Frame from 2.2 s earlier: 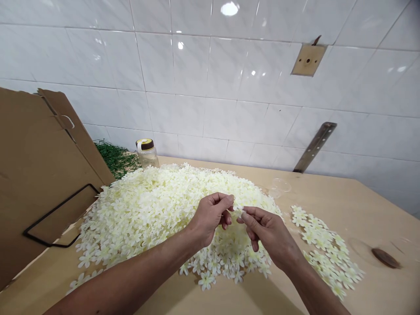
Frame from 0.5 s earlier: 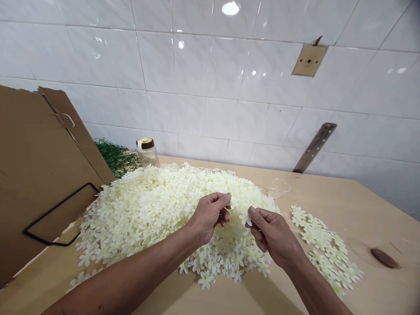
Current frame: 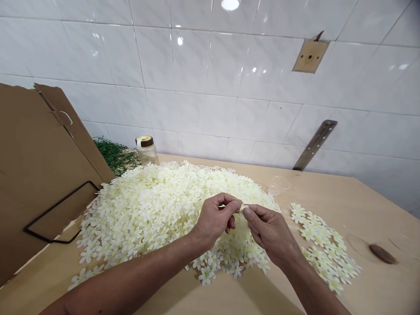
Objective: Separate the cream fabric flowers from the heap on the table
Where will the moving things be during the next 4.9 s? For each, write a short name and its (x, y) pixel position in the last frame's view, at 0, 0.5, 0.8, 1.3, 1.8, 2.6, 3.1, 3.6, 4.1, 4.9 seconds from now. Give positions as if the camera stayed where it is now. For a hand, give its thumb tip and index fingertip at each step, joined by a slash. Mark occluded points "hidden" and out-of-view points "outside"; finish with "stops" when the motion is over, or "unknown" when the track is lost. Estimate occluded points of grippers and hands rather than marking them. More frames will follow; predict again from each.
small stack of cream fabric flowers: (242, 207) (243, 212) (242, 213) (235, 201) (241, 209) (242, 213) (234, 200) (243, 208) (243, 214) (240, 202)
left hand: (242, 202)/(239, 208) (246, 206)/(242, 214) (244, 203)/(237, 209) (235, 192)/(228, 203) (243, 202)/(237, 208) (244, 204)/(238, 211) (234, 192)/(228, 202) (243, 203)/(240, 210) (245, 204)/(239, 214) (239, 197)/(235, 205)
right hand: (245, 207)/(239, 210) (245, 210)/(250, 224) (245, 208)/(248, 226) (249, 206)/(244, 218) (244, 209)/(240, 210) (243, 210)/(250, 226) (247, 207)/(254, 227) (244, 210)/(240, 213) (245, 210)/(250, 225) (248, 206)/(243, 205)

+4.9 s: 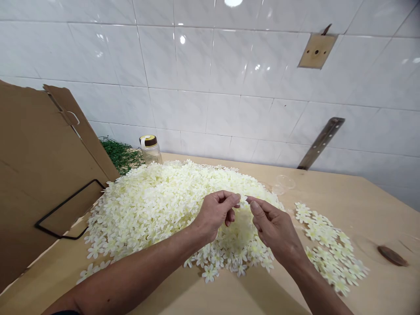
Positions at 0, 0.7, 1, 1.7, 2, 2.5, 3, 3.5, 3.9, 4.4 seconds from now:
small stack of cream fabric flowers: (243, 201) (248, 212) (247, 211) (243, 200) (247, 207) (249, 214) (249, 212) (246, 206) (242, 200) (249, 208)
left hand: (242, 195)/(238, 203) (251, 204)/(247, 214) (249, 203)/(241, 210) (242, 195)/(238, 203) (247, 203)/(242, 210) (251, 204)/(245, 213) (251, 206)/(246, 211) (246, 201)/(240, 205) (241, 194)/(237, 202) (248, 203)/(243, 209)
right hand: (251, 205)/(246, 204) (250, 208)/(253, 221) (251, 206)/(251, 222) (250, 206)/(245, 202) (249, 207)/(245, 211) (250, 208)/(255, 225) (252, 206)/(260, 227) (253, 203)/(263, 225) (261, 198)/(262, 216) (252, 206)/(249, 214)

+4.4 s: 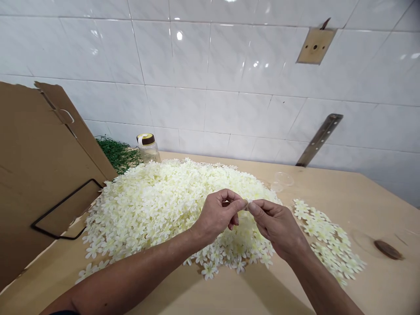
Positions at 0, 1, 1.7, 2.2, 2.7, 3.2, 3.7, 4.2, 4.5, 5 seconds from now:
small stack of cream fabric flowers: hidden hidden (301, 208) (304, 203) (300, 195) (276, 200) (281, 201) (279, 201) (282, 197) (271, 204)
left hand: (247, 200)/(242, 207) (255, 219)/(254, 224) outside outside (282, 293)/(286, 298) (277, 211)/(281, 196) (286, 208)/(287, 191) (279, 206)/(285, 195) (267, 186)/(259, 203) (271, 196)/(275, 222)
right hand: (250, 204)/(248, 212) (276, 191)/(269, 195) (301, 209)/(299, 211) (308, 209)/(306, 205) (303, 195)/(296, 195) (282, 197)/(278, 209) (285, 198)/(280, 209) (285, 198)/(279, 213) (293, 194)/(279, 198) (272, 211)/(265, 199)

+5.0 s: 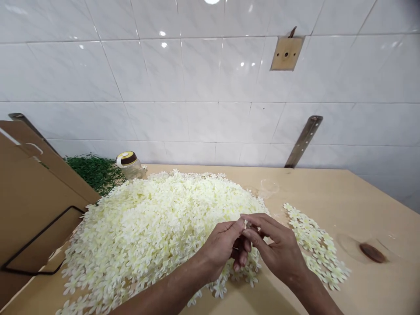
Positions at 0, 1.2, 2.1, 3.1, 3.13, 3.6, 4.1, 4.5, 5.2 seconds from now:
small stack of cream fabric flowers: (246, 224) (259, 216) (252, 234) (244, 231) (244, 232) (246, 220) (268, 214) (252, 207) (233, 221)
left hand: (245, 217)/(250, 244) (274, 293)/(275, 308) unknown
right hand: (248, 232)/(241, 219) (264, 213)/(257, 210) (248, 224)/(247, 237) (246, 228)/(243, 229) (246, 228)/(243, 231) (250, 219)/(241, 218) (260, 212)/(257, 218) (253, 207)/(249, 200) (233, 221)/(229, 216)

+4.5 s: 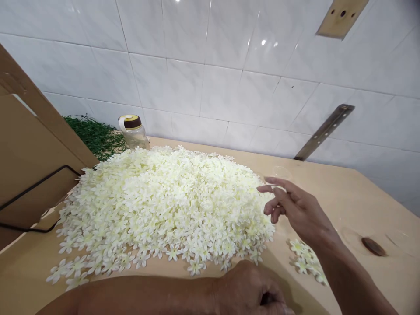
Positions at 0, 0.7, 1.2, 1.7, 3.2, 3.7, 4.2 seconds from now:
small stack of cream fabric flowers: (272, 188) (248, 201) (241, 207) (238, 214) (237, 213) (236, 214) (239, 217)
left hand: outside (232, 192)/(231, 201) (234, 205)/(239, 215) (235, 211)/(231, 214) (238, 211)/(235, 219) (236, 211)/(233, 220) (239, 213)/(235, 222)
right hand: (275, 188)/(267, 182) (251, 200)/(243, 196) (248, 214)/(243, 204) (247, 217)/(238, 205) (245, 217)/(238, 213) (242, 217)/(237, 214) (247, 217)/(242, 219)

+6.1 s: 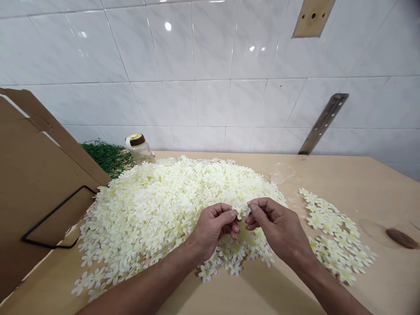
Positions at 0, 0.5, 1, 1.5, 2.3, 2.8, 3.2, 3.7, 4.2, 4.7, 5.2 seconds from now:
left hand: (239, 212)/(237, 218) (232, 208)/(229, 211) (232, 210)/(231, 213) (230, 208)/(226, 211) (236, 209)/(235, 216) (239, 212)/(241, 220) (239, 211)/(240, 217) (236, 208)/(235, 214) (237, 209)/(235, 214) (233, 207)/(232, 211) (233, 207)/(230, 211)
right hand: (250, 206)/(248, 212) (250, 206)/(249, 211) (245, 212)/(245, 207) (245, 214)/(251, 218) (248, 214)/(246, 207) (249, 216)/(244, 218) (251, 214)/(248, 218) (252, 205)/(253, 214) (246, 211)/(242, 207) (250, 209)/(249, 214) (256, 205)/(261, 223)

